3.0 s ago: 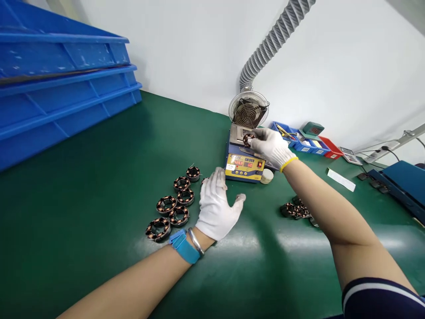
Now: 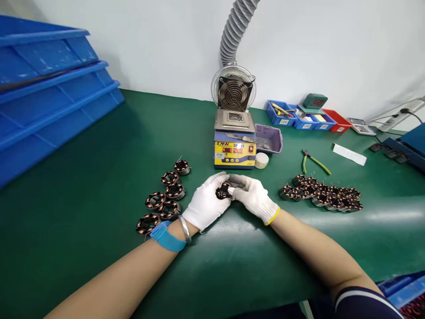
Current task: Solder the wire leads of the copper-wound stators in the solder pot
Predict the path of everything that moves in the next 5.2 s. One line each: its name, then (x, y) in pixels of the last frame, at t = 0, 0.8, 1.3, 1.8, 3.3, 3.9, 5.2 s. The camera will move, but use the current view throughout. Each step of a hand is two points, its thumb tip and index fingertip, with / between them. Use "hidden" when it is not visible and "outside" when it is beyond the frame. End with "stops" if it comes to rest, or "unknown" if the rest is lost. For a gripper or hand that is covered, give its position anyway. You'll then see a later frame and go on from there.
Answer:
copper-wound stator: (224, 191) (241, 178) (239, 180) (248, 94) (222, 177) (246, 108) (249, 103)
left hand: (231, 195)/(231, 178) (208, 179)/(214, 185) (217, 189)/(218, 192) (233, 186)/(232, 188) (226, 185)/(224, 165) (234, 184)/(224, 166) (233, 186)/(225, 168)
right hand: (229, 190)/(224, 177) (241, 182)/(244, 168) (239, 185)/(242, 170) (248, 105)/(248, 93) (231, 160)/(235, 142) (246, 111)/(249, 106) (250, 104)/(252, 107)

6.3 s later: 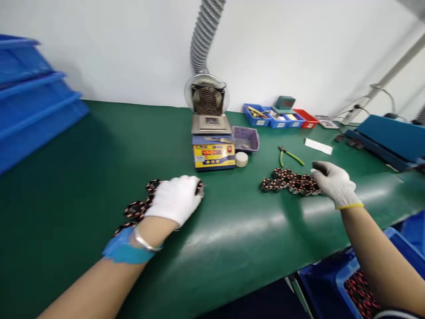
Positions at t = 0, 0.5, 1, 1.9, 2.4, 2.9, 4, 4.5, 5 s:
copper-wound stator: (326, 175) (326, 186) stops
copper-wound stator: (199, 188) (212, 191) (214, 193) (223, 184) (224, 183) (224, 181) (225, 179) (223, 180) (221, 182)
left hand: (200, 189)/(193, 191) (213, 197)/(208, 168) (221, 199)/(216, 185) (206, 191)/(209, 194) (196, 179)/(197, 183) (222, 195)/(225, 188) (226, 196)/(228, 190) (228, 193)/(225, 198) (232, 195)/(226, 191)
right hand: (310, 171)/(310, 165) (223, 199)/(218, 187) (235, 189)/(232, 188) (224, 189)/(226, 173) (223, 185)/(224, 175) (226, 181)/(224, 171) stops

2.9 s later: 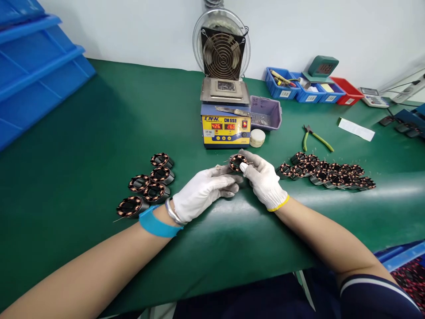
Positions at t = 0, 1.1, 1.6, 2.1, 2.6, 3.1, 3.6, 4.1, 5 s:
copper-wound stator: (238, 164) (238, 162) (237, 162) (233, 164) (237, 161) (236, 164) (237, 165) (244, 153) (232, 69)
left hand: (235, 179)/(239, 171) (239, 181)/(242, 174) (242, 178)/(238, 183) (246, 181)/(240, 175) (251, 200)/(241, 197) (215, 165)/(216, 170) (209, 158)/(209, 164) (212, 168)/(213, 173) (225, 160)/(227, 167)

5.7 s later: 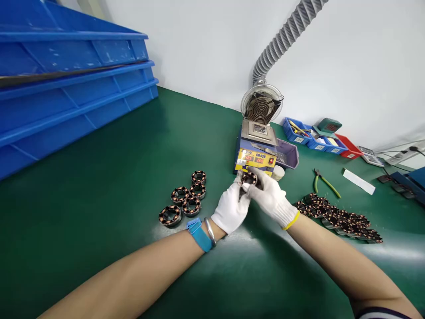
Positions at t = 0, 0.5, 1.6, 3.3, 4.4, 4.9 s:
copper-wound stator: (249, 180) (258, 165) (270, 120) hidden hidden hidden
copper-wound stator: (191, 206) (191, 206) (191, 206) (197, 203) (254, 203) (250, 202)
left hand: (250, 191)/(248, 176) (250, 189)/(246, 172) (257, 194)/(250, 176) (211, 209)/(206, 178) (252, 208)/(247, 195) (256, 210)/(249, 197)
right hand: (246, 183)/(251, 165) (257, 163)/(256, 157) (266, 122)/(268, 118) (365, 206)/(369, 197) (265, 211)/(259, 190) (270, 202)/(265, 197)

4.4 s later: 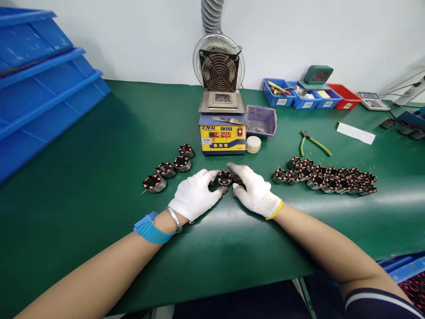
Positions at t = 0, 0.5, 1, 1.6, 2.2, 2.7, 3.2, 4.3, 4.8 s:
copper-wound stator: (224, 180) (222, 180) (220, 183) (207, 178) (221, 179) (228, 173) (229, 172) (220, 77) (221, 67)
left hand: (225, 186)/(221, 173) (229, 187)/(224, 176) (229, 189)/(222, 179) (224, 183)/(217, 177) (223, 185)/(222, 162) (198, 166)/(200, 177) (201, 166)/(204, 177) (233, 188)/(234, 192) (233, 185)/(235, 184)
right hand: (238, 186)/(229, 165) (245, 176)/(241, 171) (247, 174)/(243, 168) (247, 171)/(243, 165) (223, 184)/(227, 167) (226, 178)/(233, 162) (229, 177)/(234, 159) (225, 91)/(220, 73) (225, 80)/(222, 62)

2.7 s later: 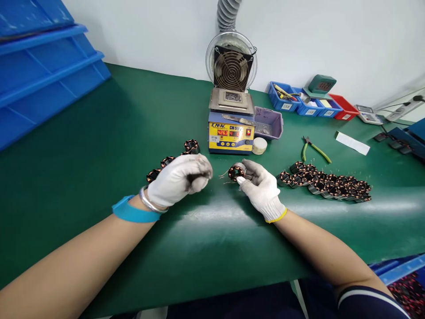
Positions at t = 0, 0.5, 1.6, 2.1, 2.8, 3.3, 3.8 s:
copper-wound stator: (237, 173) (243, 170) (229, 70) (231, 59) (195, 151) (219, 109) (235, 80)
left hand: (210, 164)/(210, 175) (214, 163)/(214, 175) (241, 188)/(240, 192) (241, 185)/(242, 184) (217, 164)/(209, 146) (229, 170)/(219, 149) (231, 172)/(224, 152)
right hand: (236, 178)/(241, 161) (239, 177)/(243, 159) (237, 91)/(234, 72) (239, 79)/(238, 61) (207, 163)/(210, 143) unknown

